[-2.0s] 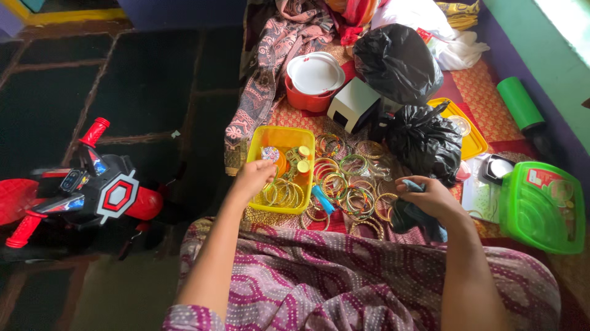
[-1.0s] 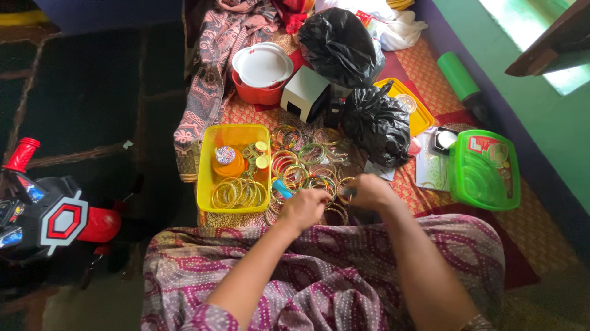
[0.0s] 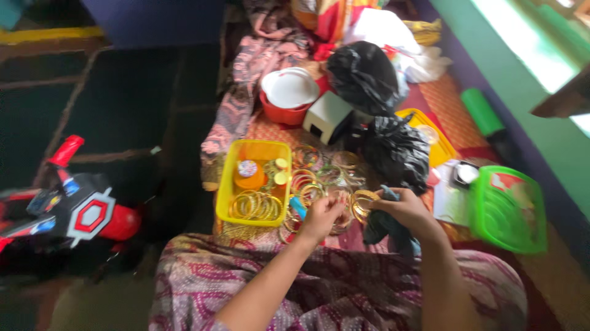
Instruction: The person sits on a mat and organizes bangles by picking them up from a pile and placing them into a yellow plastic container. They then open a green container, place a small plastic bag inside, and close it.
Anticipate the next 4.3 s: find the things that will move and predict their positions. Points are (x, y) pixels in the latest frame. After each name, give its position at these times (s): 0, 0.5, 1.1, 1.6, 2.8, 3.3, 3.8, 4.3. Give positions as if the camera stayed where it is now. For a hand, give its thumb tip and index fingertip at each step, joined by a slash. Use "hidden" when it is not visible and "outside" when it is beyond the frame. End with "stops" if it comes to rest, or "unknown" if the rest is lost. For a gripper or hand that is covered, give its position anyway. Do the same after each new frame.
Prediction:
dark teal cloth: (387, 226) (382, 230) (371, 222) (369, 222) (382, 217) (377, 226) (374, 211) (317, 210)
small blue tube: (298, 208) (298, 208) (298, 208) (298, 208) (298, 208) (298, 208) (309, 212) (307, 202)
bunch of gold bangles: (358, 206) (349, 204) (319, 186) (248, 170) (242, 201) stops
left hand: (345, 204)/(347, 212) (340, 184)/(347, 191) (328, 191)/(326, 189) (259, 185)/(250, 179) (239, 192)/(239, 192) (304, 201)/(306, 200) (303, 202)/(301, 205) (306, 200)/(311, 196)
right hand: (370, 206)/(370, 204) (369, 202)/(363, 201) (360, 196)/(354, 191) (361, 198)/(356, 194) (376, 196)/(372, 193) (365, 207)/(363, 201) (373, 180)/(370, 187) (311, 223)/(308, 185)

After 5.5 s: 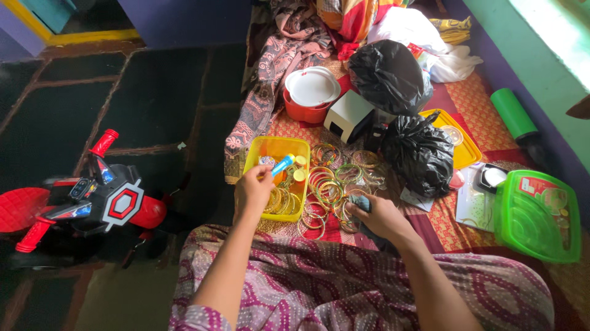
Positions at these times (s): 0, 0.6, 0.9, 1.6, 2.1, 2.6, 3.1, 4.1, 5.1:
dark teal cloth: (367, 221) (365, 223) (379, 209) (398, 207) (400, 205) (397, 206) (396, 206) (392, 208) (390, 209)
small blue tube: (282, 165) (299, 183) stops
bunch of green and gold bangles: (350, 210) (350, 210) (350, 210) (353, 213) (337, 192) (283, 168) (292, 176) stops
bunch of white and gold bangles: hidden hidden hidden (329, 193) (329, 193) (329, 193) (329, 193) (330, 194) (305, 178)
left hand: (269, 172)/(270, 167) (292, 189)/(295, 189) (300, 177)/(305, 169) (349, 230)/(342, 231) (343, 205)/(340, 208) (288, 183)/(287, 176) (297, 186)/(298, 179) (331, 198)/(331, 196) (299, 176)/(294, 171)
right hand: (347, 206)/(361, 214) (347, 213)/(358, 219) (363, 207)/(373, 206) (382, 203)/(393, 198) (386, 204)/(394, 196) (384, 207)/(393, 199) (383, 206)/(393, 200) (378, 209)/(388, 197) (378, 212)/(386, 198)

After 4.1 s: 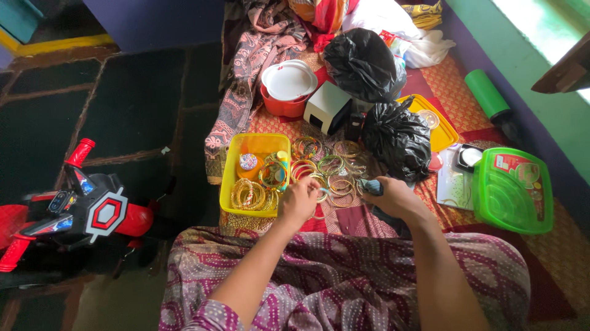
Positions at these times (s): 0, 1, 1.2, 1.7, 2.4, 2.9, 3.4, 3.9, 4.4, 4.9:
bunch of white and gold bangles: (315, 187) (288, 172) (251, 155) (260, 173) (253, 169) (247, 172) stops
bunch of cream and gold bangles: (303, 171) (303, 171) (303, 171) (303, 171) (303, 171) (303, 171) (303, 171) (308, 174) (312, 183) (260, 143)
left hand: (316, 190)/(316, 189) (281, 170)/(277, 166) (257, 161)/(248, 154) (263, 182)/(260, 175) (252, 183)/(255, 185) (285, 172)/(293, 166) (308, 208)/(311, 206) (311, 181)/(307, 172) (316, 197)/(312, 194) (266, 156)/(259, 153)

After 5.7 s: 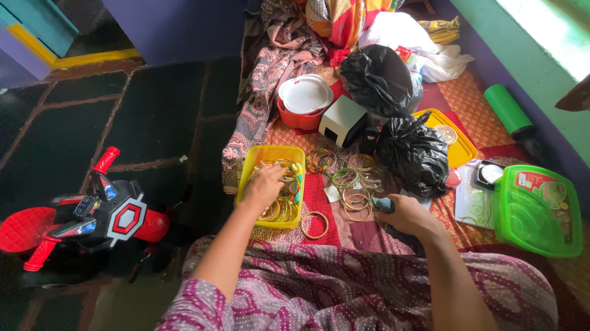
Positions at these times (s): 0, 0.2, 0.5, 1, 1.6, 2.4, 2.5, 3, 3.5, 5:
bunch of thin mixed bangles: (356, 200) (356, 200) (356, 200) (357, 201) (358, 207) (341, 205) (319, 185) (270, 163) (285, 169) (276, 165)
left hand: (282, 182)/(284, 168) (276, 177)/(277, 158) (274, 181)/(264, 156) (358, 215)/(350, 176) (348, 211)/(353, 205) (336, 203)/(333, 193) (315, 184)/(313, 180) (278, 178)/(271, 161) (285, 174)/(287, 169) (265, 173)/(264, 167)

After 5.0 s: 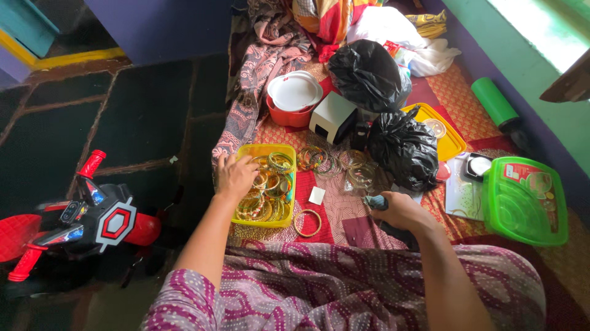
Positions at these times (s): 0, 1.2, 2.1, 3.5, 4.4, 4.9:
bunch of thin mixed bangles: (267, 163) (280, 165) stops
bunch of dark multicolored bangles: (314, 158) (314, 158) (314, 158) (326, 165) (342, 160) (283, 164)
left hand: (256, 171)/(256, 165) (272, 189)/(269, 186) (271, 179)/(275, 176) (324, 172)/(323, 169) (339, 152)/(336, 151) (295, 169)/(292, 162)

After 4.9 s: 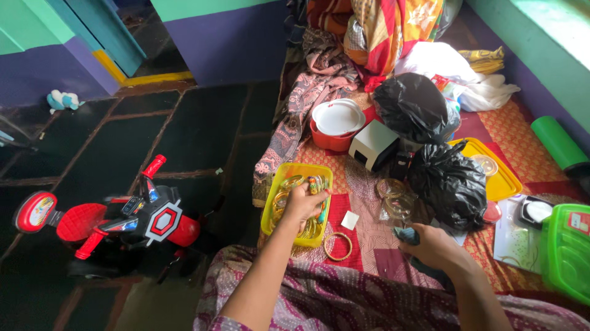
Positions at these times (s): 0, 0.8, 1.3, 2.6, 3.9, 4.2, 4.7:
dark teal cloth: (408, 239) (409, 243) (407, 244) (408, 246) (409, 245) (410, 245) (404, 253)
bunch of dark multicolored bangles: (316, 188) (310, 206) (309, 217) (309, 217) (309, 217) hidden hidden
single gold bangle: (337, 246) (337, 246) (337, 246) (286, 206) hidden hidden hidden
small white square packet: (349, 220) (349, 220) (349, 220) (349, 220) (365, 226) (316, 200) (368, 226)
left hand: (327, 193)/(325, 187) (310, 228)/(313, 217) (288, 234)/(305, 233) (283, 219)/(287, 216) (358, 226)/(361, 217) (315, 205)/(312, 197) (354, 224)/(355, 218)
right hand: (401, 247)/(406, 232) (402, 251)/(409, 236) (401, 253)/(409, 238) (400, 255)/(410, 243) (403, 254)/(412, 242) (403, 255)/(413, 237) (382, 237)/(385, 242)

